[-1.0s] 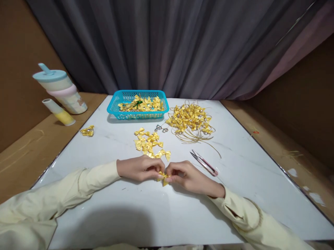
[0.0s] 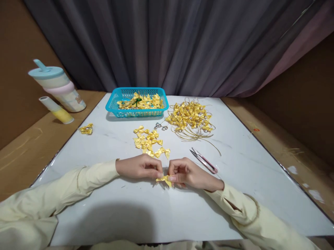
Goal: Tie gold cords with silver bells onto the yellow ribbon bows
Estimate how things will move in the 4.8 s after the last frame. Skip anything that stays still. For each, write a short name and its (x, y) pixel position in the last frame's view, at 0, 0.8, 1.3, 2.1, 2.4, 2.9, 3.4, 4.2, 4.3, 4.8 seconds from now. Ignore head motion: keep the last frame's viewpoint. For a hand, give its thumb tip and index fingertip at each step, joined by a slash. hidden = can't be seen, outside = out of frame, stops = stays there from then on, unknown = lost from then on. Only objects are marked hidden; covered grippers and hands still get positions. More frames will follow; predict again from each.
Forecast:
yellow ribbon bow: (165, 180) (164, 175) (147, 156) stops
yellow ribbon bow: (164, 151) (164, 151) (162, 151) (163, 163) (161, 167) (163, 169) (164, 173) (165, 171) (165, 171) (158, 167)
left hand: (163, 176)/(157, 180) (163, 170)/(156, 175) (146, 127)/(146, 127) (162, 166)/(159, 164) (161, 174)/(154, 169) (163, 174)/(159, 174) (163, 174)/(158, 175) (163, 168)/(158, 174) (162, 168)/(158, 173) (164, 163)/(160, 168)
right hand: (166, 180)/(175, 179) (166, 173)/(173, 173) (168, 154)/(168, 151) (164, 165)/(166, 164) (163, 168)/(165, 170) (165, 172)/(167, 174) (165, 175)/(172, 175) (166, 170)/(175, 172) (166, 170)/(174, 172) (162, 165)/(168, 164)

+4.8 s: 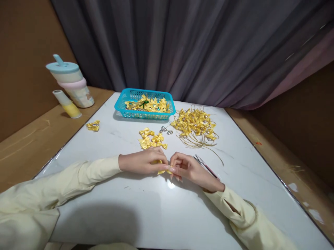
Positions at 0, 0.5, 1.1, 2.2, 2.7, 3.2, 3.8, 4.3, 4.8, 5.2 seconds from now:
yellow ribbon bow: (165, 170) (146, 136) hidden hidden hidden hidden hidden hidden hidden hidden
yellow ribbon bow: hidden (151, 156) (151, 149) (164, 172) (163, 177) (166, 179) (167, 175) (166, 176) (160, 159) (160, 159)
yellow ribbon bow: hidden hidden hidden hidden hidden hidden hidden hidden (145, 142) (162, 155)
left hand: (170, 167)/(166, 171) (148, 133)/(148, 136) (157, 147)/(142, 157) (164, 175)/(163, 172) (162, 180)/(159, 176) (165, 183)/(158, 185) (165, 172)/(160, 175) (164, 171)/(158, 175) (150, 145)/(148, 144) (165, 158)/(167, 159)
right hand: (169, 169)/(173, 168) (152, 164)/(155, 159) (156, 154)/(157, 157) (166, 171)/(171, 170) (162, 182)/(169, 180) (164, 182)/(174, 181) (168, 174)/(175, 176) (167, 175)/(174, 176) (165, 164)/(163, 159) (169, 168)/(161, 163)

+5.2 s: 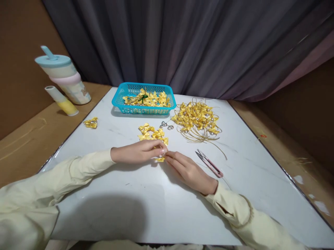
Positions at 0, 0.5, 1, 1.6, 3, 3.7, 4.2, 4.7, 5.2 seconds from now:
yellow ribbon bow: (162, 151) (164, 158) (166, 159) (165, 165) (164, 172) (165, 172) (166, 173) (167, 174) (168, 168)
left hand: (166, 154)/(169, 155) (168, 156)/(167, 155) (167, 154)/(165, 150) (162, 163)/(169, 160) (159, 173)/(159, 174) (163, 175)/(163, 173) (164, 176)/(164, 172) (164, 174)/(161, 172) (165, 165)/(163, 168)
right hand: (170, 165)/(162, 159) (176, 159)/(170, 155) (169, 162)/(168, 157) (167, 163)/(170, 165) (165, 172)/(168, 170) (165, 173)/(171, 174) (166, 173)/(172, 176) (169, 172)/(174, 176) (170, 167)/(175, 169)

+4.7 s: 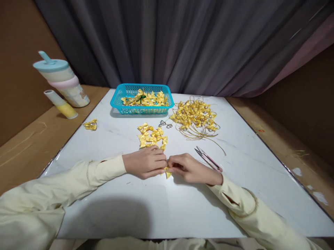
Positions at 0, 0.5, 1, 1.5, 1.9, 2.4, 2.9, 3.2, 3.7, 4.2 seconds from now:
yellow ribbon bow: (168, 172) (168, 165) (167, 168) (166, 169) (165, 168) (162, 159) (162, 159) (162, 159) hidden hidden
yellow ribbon bow: hidden hidden hidden hidden hidden (142, 140) (144, 140) (152, 159) (161, 161) (160, 166)
left hand: (164, 172)/(162, 170) (165, 163)/(163, 166) (164, 166)/(160, 171) (163, 169)/(158, 172) (164, 162)/(158, 168) (139, 135)/(140, 140) (147, 139)/(143, 141) (155, 155)/(152, 160) (162, 163)/(160, 166) (159, 166)/(160, 167)
right hand: (169, 170)/(174, 173) (169, 164)/(175, 166) (170, 165)/(176, 168) (168, 167)/(174, 170) (168, 167)/(172, 169) (168, 156)/(168, 152) (171, 151)/(170, 151) (166, 163)/(163, 151) (166, 166)/(163, 161) (161, 170)/(163, 166)

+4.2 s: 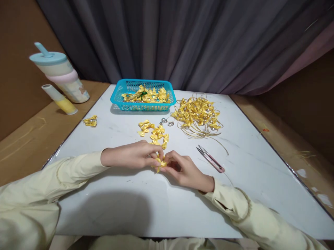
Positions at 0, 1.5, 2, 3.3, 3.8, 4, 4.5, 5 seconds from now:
yellow ribbon bow: (160, 165) (162, 171) (163, 168) (148, 156) stops
yellow ribbon bow: hidden hidden hidden (154, 144) (153, 144) (153, 143) (160, 154) (168, 154)
left hand: (160, 165)/(160, 166) (160, 173)/(156, 176) (161, 168)/(155, 169) (153, 142)/(150, 140) (149, 145)/(151, 144) (151, 144)/(153, 142) (162, 155)/(162, 158) (166, 153)/(167, 149)
right hand: (161, 168)/(164, 165) (165, 172)/(171, 172) (167, 168)/(172, 169) (165, 160)/(165, 156) (164, 160)/(165, 158) (165, 160)/(165, 157) (171, 157)/(168, 151) (173, 156)/(168, 154)

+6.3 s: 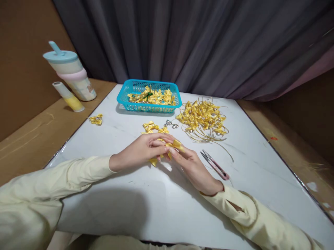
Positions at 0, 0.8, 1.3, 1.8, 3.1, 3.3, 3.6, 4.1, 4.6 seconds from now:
yellow ribbon bow: (171, 146) (169, 160) (169, 160) (169, 162) (169, 173) stops
left hand: (172, 149)/(176, 143) (168, 158)/(169, 152) (167, 159)/(169, 155) (167, 161)/(169, 157) (164, 178)/(163, 172) (165, 178)/(163, 172) (165, 177)/(166, 175) (163, 180)/(162, 179) (167, 169)/(161, 173)
right hand: (171, 150)/(162, 143) (171, 164)/(175, 156) (170, 166)/(176, 158) (169, 169)/(177, 164) (174, 181)/(177, 177) (173, 179)/(176, 177) (171, 176)/(176, 174) (176, 176)/(185, 177) (172, 168)/(181, 173)

